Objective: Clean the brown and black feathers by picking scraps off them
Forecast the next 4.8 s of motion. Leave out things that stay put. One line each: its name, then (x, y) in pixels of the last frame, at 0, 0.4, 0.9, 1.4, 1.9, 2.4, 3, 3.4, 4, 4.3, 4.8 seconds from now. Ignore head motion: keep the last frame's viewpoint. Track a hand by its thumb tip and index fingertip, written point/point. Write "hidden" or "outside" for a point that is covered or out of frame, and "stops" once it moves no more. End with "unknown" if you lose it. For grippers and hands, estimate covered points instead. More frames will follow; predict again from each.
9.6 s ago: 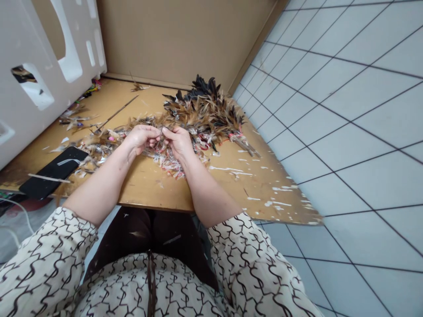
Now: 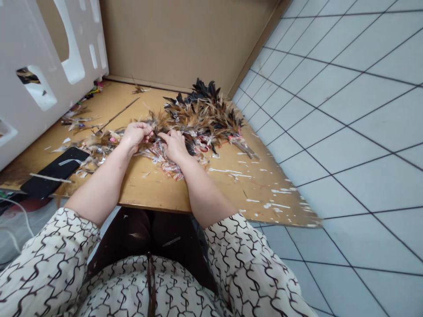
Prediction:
small bunch of brown feathers: (157, 124) (159, 125) (159, 129) (161, 131) (155, 127) (154, 120) (155, 121) (159, 128) (161, 132) (158, 130) (153, 120)
left hand: (153, 130)/(151, 131) (154, 130)/(153, 132) (155, 132)/(155, 134) (156, 136)/(156, 138) (145, 129)/(146, 132) (146, 126)/(146, 129) (148, 126)/(147, 129) (156, 132)/(154, 134) (157, 135)/(156, 135) (152, 134)/(152, 133) (147, 127)/(145, 126)
right hand: (163, 144)/(155, 136) (166, 139)/(162, 139) (163, 139)/(159, 140) (163, 136)/(163, 132) (172, 132)/(171, 132) (154, 146)/(155, 145) (162, 134)/(166, 137) (164, 132)/(168, 133) (163, 134)/(167, 133) (168, 130)/(171, 129) (169, 131)/(173, 130)

